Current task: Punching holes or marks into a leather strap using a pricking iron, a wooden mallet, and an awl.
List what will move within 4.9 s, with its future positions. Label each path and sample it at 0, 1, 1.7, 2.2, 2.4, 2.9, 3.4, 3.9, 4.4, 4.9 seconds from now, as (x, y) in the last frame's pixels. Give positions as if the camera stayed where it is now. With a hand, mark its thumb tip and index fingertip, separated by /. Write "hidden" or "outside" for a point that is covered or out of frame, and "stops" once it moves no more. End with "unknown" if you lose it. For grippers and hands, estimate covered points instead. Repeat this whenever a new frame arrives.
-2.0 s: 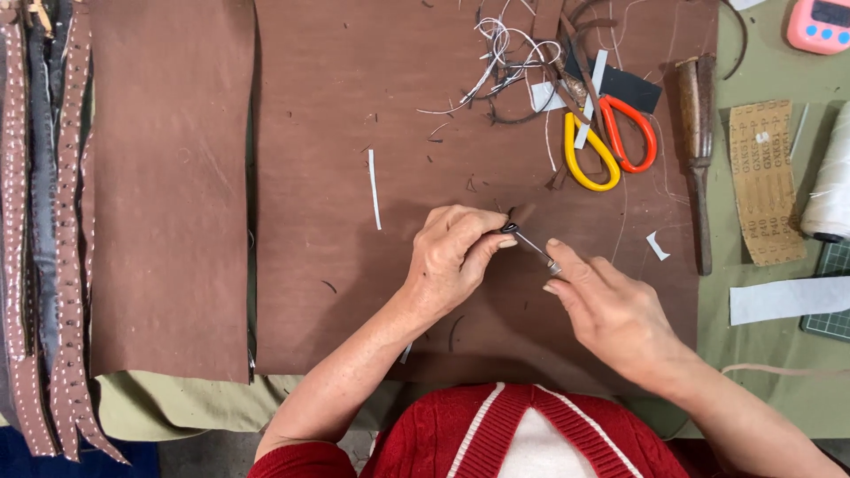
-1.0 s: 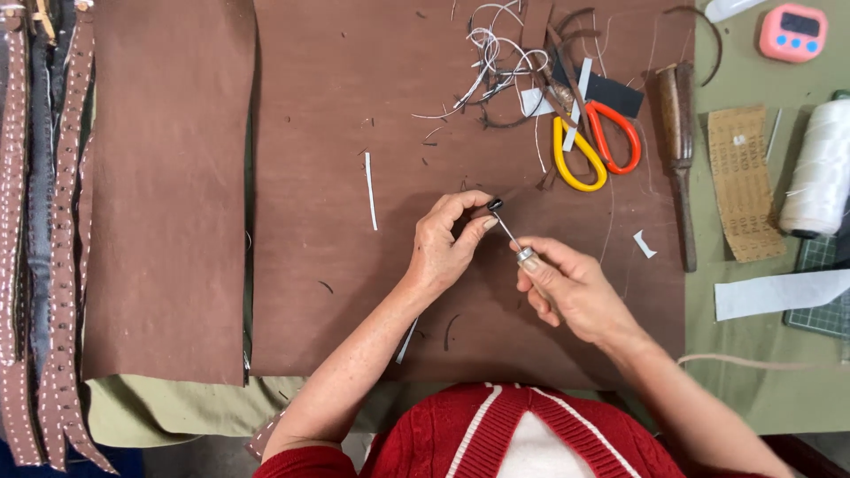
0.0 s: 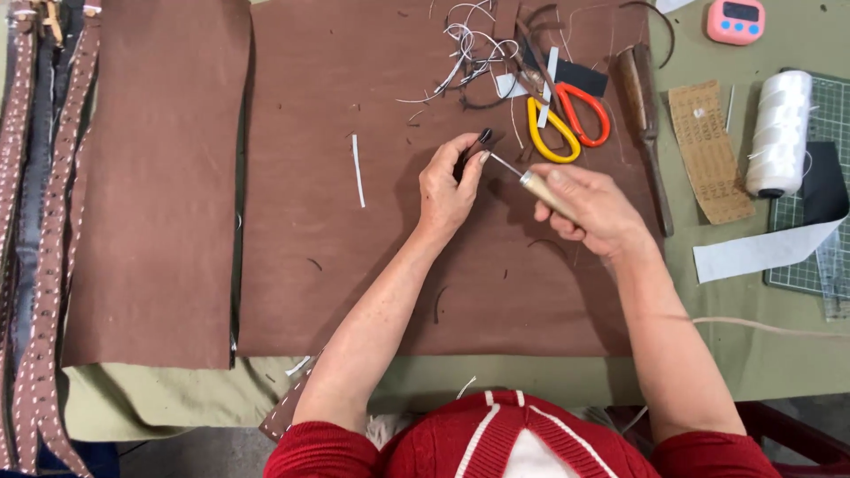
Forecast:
awl with wooden handle: (534, 183) (496, 162) (498, 155) (494, 175) (494, 172) (492, 173) (494, 176) (490, 173) (488, 175) (487, 169)
brown leather strap with white stitching: (469, 154) (446, 203) (447, 207) (452, 205) (446, 215) (441, 223) stops
left hand: (481, 152)/(475, 136) (447, 138)/(439, 122) (451, 140)/(448, 128) (455, 139)/(448, 120) (455, 140)/(451, 119) (454, 141)/(451, 120) (456, 139)/(440, 112) (456, 141)/(450, 127) (453, 140)/(447, 127) (446, 138)/(442, 128)
right hand: (550, 173)/(535, 165) (499, 164)/(493, 137) (527, 111)/(508, 89) (475, 191)/(476, 148) (479, 182)/(474, 151) (482, 179)/(477, 150) (482, 174)/(479, 148) (477, 179)/(474, 148) stops

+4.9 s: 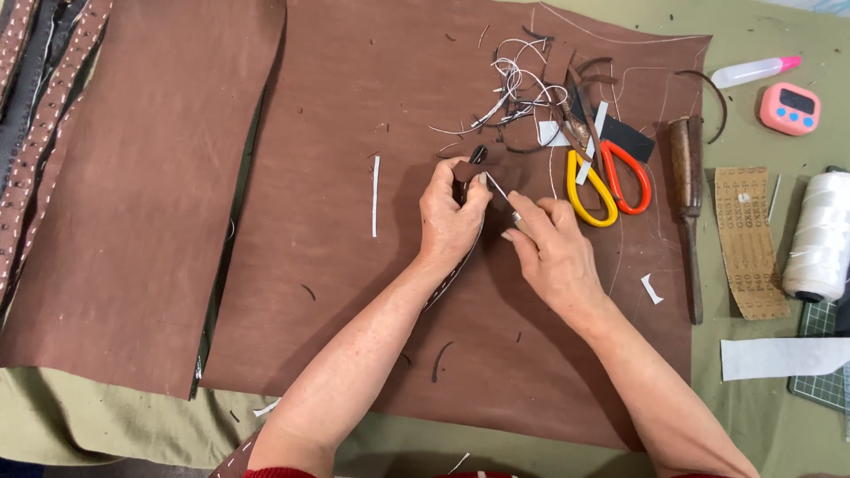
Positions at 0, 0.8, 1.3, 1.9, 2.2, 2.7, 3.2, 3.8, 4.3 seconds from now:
right hand: (509, 234)/(509, 197) (509, 240)/(514, 205) (530, 222)/(510, 216) (521, 221)/(513, 204) (517, 228)/(518, 209) (516, 231)/(520, 206) (508, 232)/(514, 206) (512, 231)/(523, 203) (512, 230)/(509, 215)

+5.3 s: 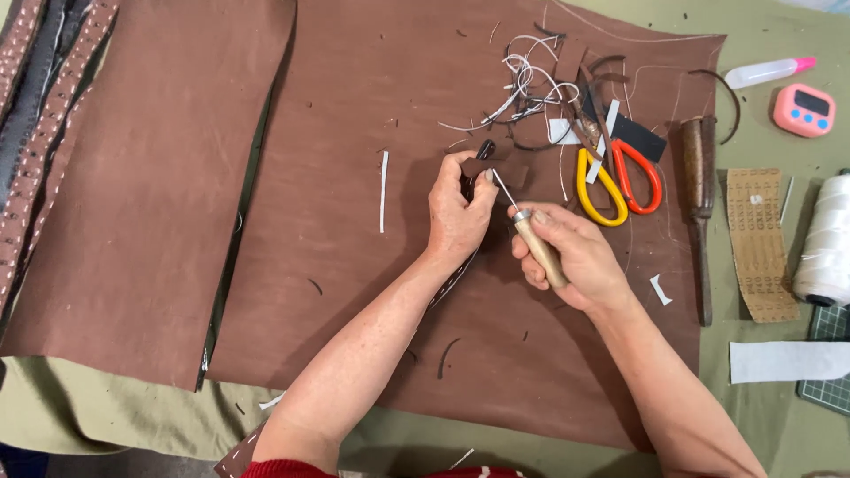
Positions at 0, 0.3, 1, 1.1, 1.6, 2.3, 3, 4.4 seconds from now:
awl with wooden handle: (529, 230) (530, 220) (526, 226) (533, 226) (545, 218) (544, 246) (552, 253) (555, 255)
brown leather strap with white stitching: (460, 271) (459, 273) (459, 272) (459, 272) (458, 271) (491, 257) (498, 255) (503, 253)
left hand: (484, 176)/(479, 161) (484, 178)/(478, 162) (485, 177)/(482, 161) (484, 177)/(482, 161) (484, 172)/(482, 160) (518, 201)/(512, 169) (521, 208)/(518, 178) (526, 208)/(525, 192)
right hand: (528, 220)/(518, 206) (513, 232)/(526, 201) (519, 229)/(523, 206) (512, 239)/(530, 203) (526, 225)/(544, 198) (541, 213)/(550, 201) (542, 210)/(544, 195) (543, 214)/(549, 203)

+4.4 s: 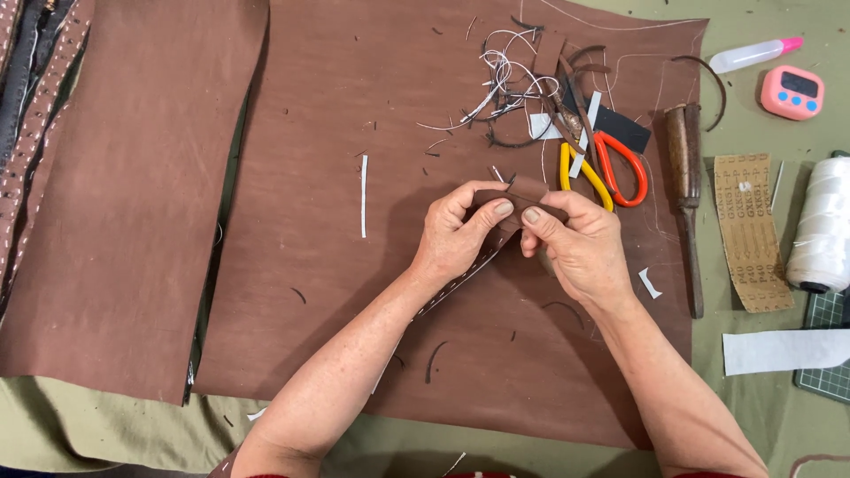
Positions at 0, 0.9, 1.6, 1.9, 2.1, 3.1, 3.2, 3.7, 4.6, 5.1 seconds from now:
left hand: (508, 205)/(506, 188) (486, 187)/(492, 203) (499, 192)/(491, 190) (497, 188)/(490, 190) (501, 192)/(504, 188) (517, 210)/(507, 190) (514, 204)/(506, 187) (517, 204)/(518, 188) (508, 206)/(502, 194) (525, 215)/(510, 193)

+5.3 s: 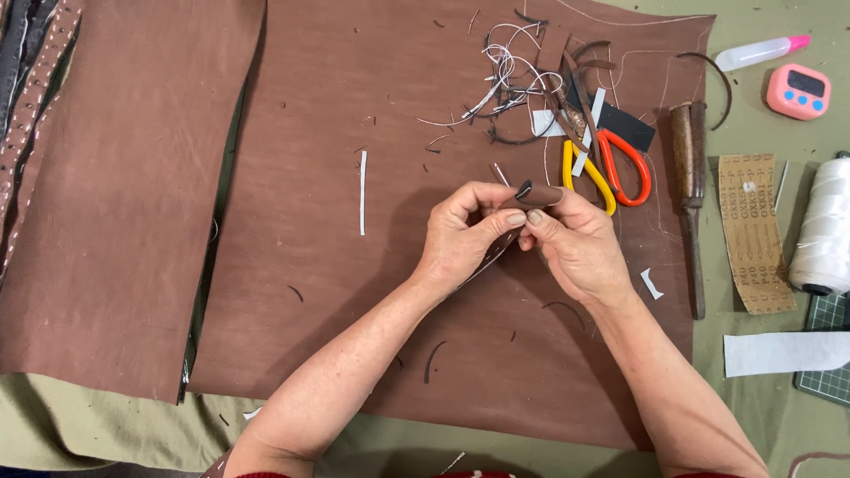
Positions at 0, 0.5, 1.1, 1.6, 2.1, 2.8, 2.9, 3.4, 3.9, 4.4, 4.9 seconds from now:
awl with wooden handle: (539, 250) (544, 255) (537, 244) (534, 235) (522, 217) (542, 255) (542, 255) (534, 227) (552, 199) (538, 233) (535, 233)
brown leather strap with white stitching: (494, 251) (510, 210) (527, 199) (520, 206) (510, 213) (535, 194) (535, 194) (503, 204) (463, 239) (467, 239) (472, 220)
left hand: (532, 216)/(519, 190) (529, 220)/(517, 198) (509, 211)/(520, 211) (514, 225)/(522, 174) (505, 227)/(513, 206) (526, 235)/(526, 209) (527, 231)/(528, 209) (507, 200)/(502, 183) (474, 174)/(473, 159) (476, 175)/(478, 159) (480, 181)/(482, 161)
right hand: (526, 211)/(520, 190) (533, 210)/(529, 188) (532, 215)/(526, 211) (536, 215)/(538, 216) (521, 223)/(523, 228) (535, 211)/(538, 215) (536, 211)/(539, 215) (542, 202)/(531, 212) (544, 217)/(545, 182) (536, 243)/(523, 215) (530, 244)/(519, 217)

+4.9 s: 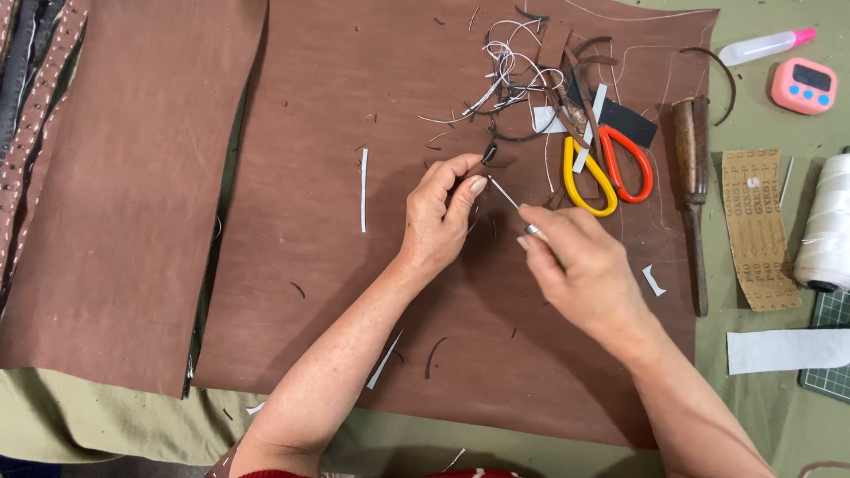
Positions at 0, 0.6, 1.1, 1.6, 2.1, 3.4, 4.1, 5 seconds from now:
awl with wooden handle: (534, 230) (529, 227) (550, 238) (547, 200) (531, 176) (555, 185) (549, 177) (548, 170)
brown leather strap with white stitching: (471, 216) (473, 214) (490, 220) (501, 211) (487, 192) (488, 222) (435, 257) (494, 189)
left hand: (479, 178)/(482, 158) (481, 183)/(484, 165) (494, 202)/(495, 195) (493, 205)/(490, 193) (506, 200)/(504, 145) (489, 212)/(479, 192) (469, 214)/(466, 201) (538, 205)/(521, 152)
right hand: (529, 240)/(518, 213) (531, 235)/(518, 212) (557, 251)/(545, 231) (540, 182)/(537, 191) (512, 160)/(511, 168) (525, 188)/(525, 184) (526, 175)/(525, 176) (517, 174)/(519, 165)

